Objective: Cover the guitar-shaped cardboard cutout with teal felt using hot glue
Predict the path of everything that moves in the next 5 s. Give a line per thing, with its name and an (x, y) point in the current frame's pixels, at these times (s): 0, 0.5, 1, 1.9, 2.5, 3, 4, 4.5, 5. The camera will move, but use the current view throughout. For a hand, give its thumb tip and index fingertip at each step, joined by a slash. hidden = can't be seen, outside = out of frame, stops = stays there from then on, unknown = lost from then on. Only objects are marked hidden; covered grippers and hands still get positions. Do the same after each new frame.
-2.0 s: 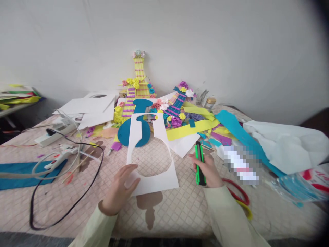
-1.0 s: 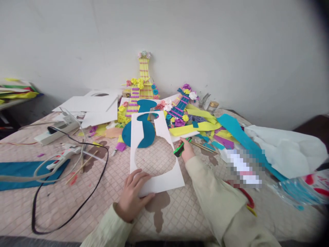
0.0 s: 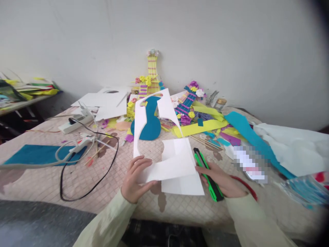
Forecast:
white foam board with guitar-shaped hole: (160, 139) (171, 144) (172, 143) (174, 145) (172, 151) (171, 151) (180, 150) (179, 149) (177, 148)
green utility knife: (208, 176) (223, 174) (222, 171) (230, 175) (214, 173) (215, 168) (225, 183) (208, 183) (221, 183)
folded white paper sheet: (181, 168) (175, 164) stops
left hand: (154, 180)/(151, 165) (166, 177)/(165, 159) (148, 173)/(149, 164) (150, 163)/(147, 155) (142, 169)/(143, 160) (146, 175)/(144, 164) (146, 163)/(143, 159) (165, 184)/(168, 174) (164, 182)/(165, 171)
right hand: (197, 168)/(202, 171) (222, 173)/(219, 157) (224, 180)/(216, 170) (231, 174)/(224, 176) (209, 179)/(210, 177) (212, 181)/(210, 175) (224, 195)/(221, 183) (213, 194)/(208, 180) unknown

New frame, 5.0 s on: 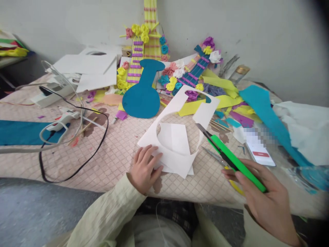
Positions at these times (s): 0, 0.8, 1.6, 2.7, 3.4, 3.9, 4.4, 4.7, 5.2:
white foam board with guitar-shaped hole: (178, 129) (178, 130) hidden (178, 149) (177, 146) (164, 133) (160, 135) (163, 134) (164, 132)
green utility knife: (228, 171) (268, 175) (233, 177) (188, 141) (200, 141) (197, 126) (199, 127) (190, 130) (192, 130)
folded white paper sheet: (174, 146) (174, 146) (174, 146) (158, 166) (168, 172) (160, 153) stops
left hand: (160, 166)/(162, 154) (144, 136)/(141, 125) unknown

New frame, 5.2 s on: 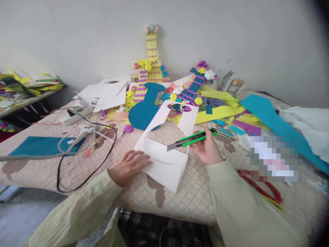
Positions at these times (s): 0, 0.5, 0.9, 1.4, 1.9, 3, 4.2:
white foam board with guitar-shaped hole: (166, 142) (167, 144) (175, 157) (182, 158) (182, 156) (175, 159) (173, 158)
green utility knife: (193, 139) (189, 143) (192, 153) (209, 158) (232, 181) (248, 185) (202, 181)
folded white paper sheet: (162, 162) (163, 161) (176, 172) (181, 174) (182, 175) (174, 177) (174, 177)
left hand: (140, 169)/(152, 164) (139, 171)/(138, 146) (146, 189)/(149, 164) (150, 188)/(155, 172) (152, 187)/(157, 171) (161, 203)/(169, 196) (164, 207)/(170, 192)
right hand: (205, 127)/(198, 134) (199, 129)/(193, 137) (203, 137)/(197, 144) (222, 143)/(215, 150) (250, 167)/(242, 172) (262, 183)/(233, 171) (206, 193)/(198, 175)

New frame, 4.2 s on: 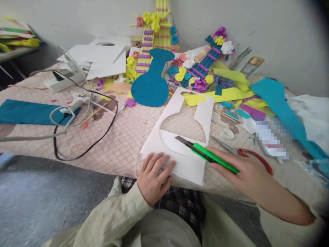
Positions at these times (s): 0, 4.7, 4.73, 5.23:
green utility knife: (210, 155) (217, 170) (217, 171) (223, 174)
right hand: (213, 165)/(206, 149) (250, 191)/(225, 175) (251, 191)/(225, 175) (253, 194)/(226, 177)

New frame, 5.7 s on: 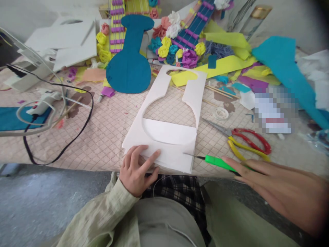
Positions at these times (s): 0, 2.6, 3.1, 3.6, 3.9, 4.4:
white foam board with guitar-shaped hole: (167, 118) (164, 120) (165, 126) (158, 129) (135, 125) (155, 120)
green utility knife: hidden (229, 166) (234, 146) (226, 146) (224, 137) (223, 162)

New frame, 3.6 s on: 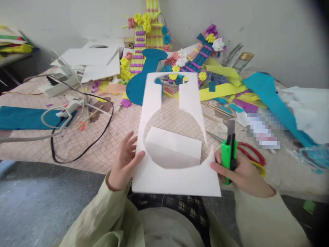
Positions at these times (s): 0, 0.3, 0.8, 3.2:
white foam board with guitar-shaped hole: (174, 136) (157, 131) (172, 128) (174, 130)
green utility knife: (229, 152) (228, 145) (227, 166) hidden
left hand: (143, 152)/(134, 133) (136, 147)/(118, 130) (151, 144)/(142, 121) (159, 168)/(166, 157)
right hand: (211, 164)/(221, 164) (211, 153)/(217, 153) (211, 171)/(214, 173) unknown

